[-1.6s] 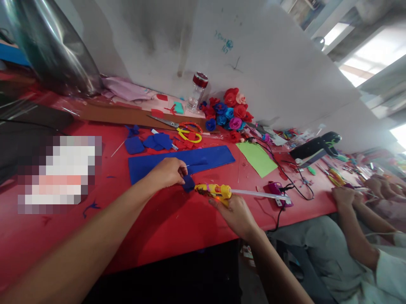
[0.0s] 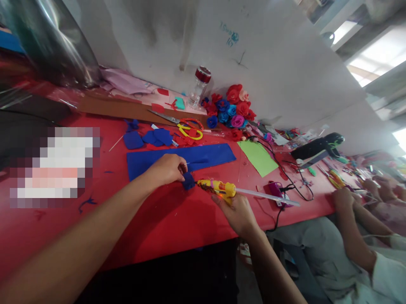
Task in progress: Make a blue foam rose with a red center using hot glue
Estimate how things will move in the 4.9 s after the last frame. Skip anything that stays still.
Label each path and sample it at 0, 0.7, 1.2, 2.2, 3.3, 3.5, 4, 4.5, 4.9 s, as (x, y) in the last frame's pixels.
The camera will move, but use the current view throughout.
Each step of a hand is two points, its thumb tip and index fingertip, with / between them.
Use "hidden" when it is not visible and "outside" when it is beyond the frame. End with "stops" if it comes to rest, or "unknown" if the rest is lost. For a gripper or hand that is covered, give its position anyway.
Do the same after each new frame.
yellow hot glue gun: (221, 187) (221, 189) (253, 152) (251, 157) stops
blue foam rosebud on a toothpick: (200, 160) (200, 161) (192, 142) (188, 143) (187, 128) (190, 135) (193, 137) (196, 137) (195, 140)
blue foam petal: (188, 181) (188, 181) (180, 160) (191, 161) (201, 146) (203, 145) stops
left hand: (182, 180)/(186, 176) (183, 179)/(186, 176) (190, 163)/(189, 163) (186, 159)/(186, 157) (187, 138)/(185, 147) (191, 143)/(189, 151) (192, 146)/(186, 147) (193, 148)/(187, 146) (196, 154)/(193, 152)
right hand: (214, 195)/(215, 203) (215, 197)/(216, 203) (244, 152)/(246, 154) (191, 158)/(187, 156) (204, 140)/(201, 141) (206, 138)/(202, 140) stops

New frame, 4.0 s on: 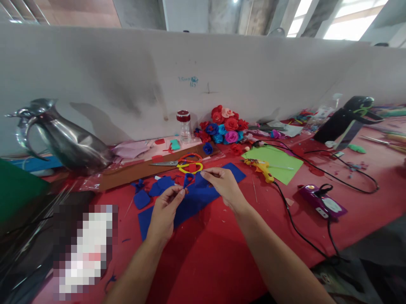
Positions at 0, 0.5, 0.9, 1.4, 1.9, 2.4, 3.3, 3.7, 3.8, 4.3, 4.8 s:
blue foam petal: (200, 180) (198, 180) (197, 181) (195, 183) (196, 183) (195, 182) (187, 183) (185, 182) (185, 183) hidden hidden
left hand: (187, 190)/(184, 191) (188, 191)/(185, 189) (195, 195)/(193, 193) (196, 197)/(192, 192) (195, 197)/(191, 192) (194, 196)/(192, 193) (187, 193)/(189, 193) (185, 193)/(187, 192) (184, 194)/(187, 193) stops
right hand: (201, 172)/(198, 174) (200, 173)/(200, 176) (198, 173)/(200, 177) (196, 175)/(196, 178) (196, 175)/(197, 179) (198, 171)/(195, 178) (188, 189)/(185, 189) (187, 189)/(185, 190) (186, 190)/(186, 190) (186, 190)/(190, 189) (186, 189)/(186, 189)

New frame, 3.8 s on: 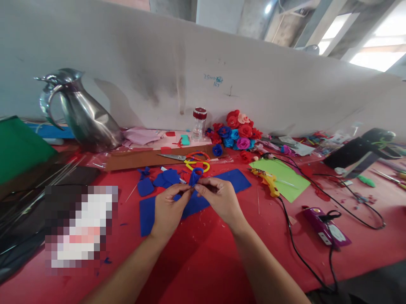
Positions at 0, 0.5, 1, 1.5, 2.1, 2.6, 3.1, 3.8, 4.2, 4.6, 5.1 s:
right hand: (195, 187)/(193, 187) (195, 187)/(199, 187) (195, 185)/(195, 186) (197, 186)/(197, 190) (195, 188)/(196, 191) (194, 190)/(191, 190) (195, 189)/(189, 190) (204, 178)/(201, 176) (197, 182)/(195, 182) (195, 187)/(193, 186) (193, 188)/(194, 186)

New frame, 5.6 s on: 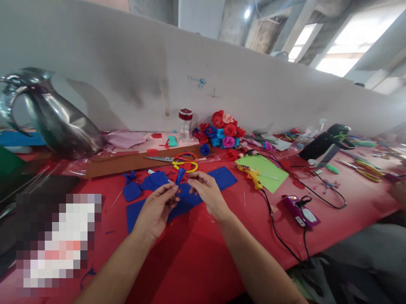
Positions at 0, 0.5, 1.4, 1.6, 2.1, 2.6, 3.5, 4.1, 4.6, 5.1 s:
yellow hot glue gun: (252, 174) (252, 174) (252, 174) (252, 174) (251, 173) (222, 161) (198, 173) stops
left hand: (179, 188)/(176, 187) (172, 189)/(170, 186) (174, 191)/(171, 189) (173, 192)/(171, 188) (177, 189)/(174, 184) (172, 188)/(170, 184) stops
right hand: (189, 180)/(187, 179) (200, 182)/(193, 178) (195, 179)/(191, 159) (221, 169)/(217, 165) (249, 180)/(253, 177) (221, 171)/(221, 171) (193, 182)/(193, 182) (193, 182)/(191, 179) (195, 181)/(195, 178) (196, 181)/(196, 178)

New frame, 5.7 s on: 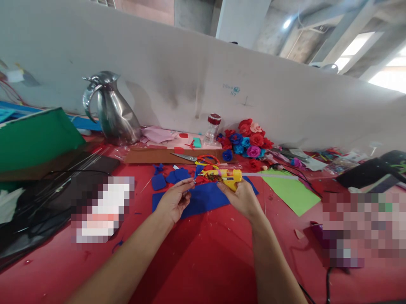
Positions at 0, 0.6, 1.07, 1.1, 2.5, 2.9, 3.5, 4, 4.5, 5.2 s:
yellow hot glue gun: (226, 176) (224, 177) (224, 177) (224, 177) hidden (270, 188) (275, 189) stops
blue foam rosebud on a toothpick: (199, 170) (199, 171) (200, 170) (200, 170) (208, 172) (210, 191) (203, 172) stops
left hand: (193, 184)/(192, 180) (195, 184)/(193, 181) (196, 185)/(193, 181) (196, 185)/(193, 181) (203, 185)/(199, 180) (208, 194)/(202, 188) (206, 186)/(199, 183) (206, 188)/(198, 186) (203, 183)/(201, 181) (203, 184)/(199, 179)

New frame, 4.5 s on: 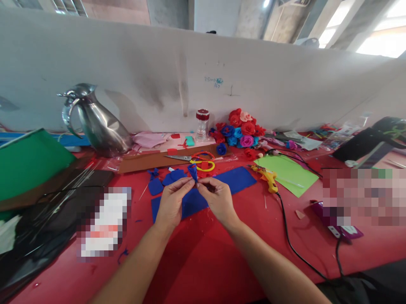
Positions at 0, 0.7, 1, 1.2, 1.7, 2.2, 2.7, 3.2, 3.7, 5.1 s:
blue foam rosebud on a toothpick: (193, 172) (193, 171) (191, 175) (191, 174) (209, 166) (203, 170) (201, 172) (203, 175) (200, 176) (195, 178)
left hand: (196, 182)/(194, 180) (196, 183)/(193, 179) (198, 184)/(193, 182) (201, 188)/(194, 180) (186, 177)/(182, 184) (198, 183)/(198, 180) (202, 185)/(198, 188) (203, 186)/(199, 190) (202, 186)/(199, 191) (197, 186)/(199, 188)
right hand: (197, 185)/(194, 186) (198, 184)/(195, 186) (196, 186)/(193, 188) (197, 186)/(194, 184) (205, 177)/(206, 179) (199, 183)/(202, 182) (196, 187)/(200, 179) (197, 186)/(201, 188) (198, 185)/(199, 188) (195, 187)/(193, 185)

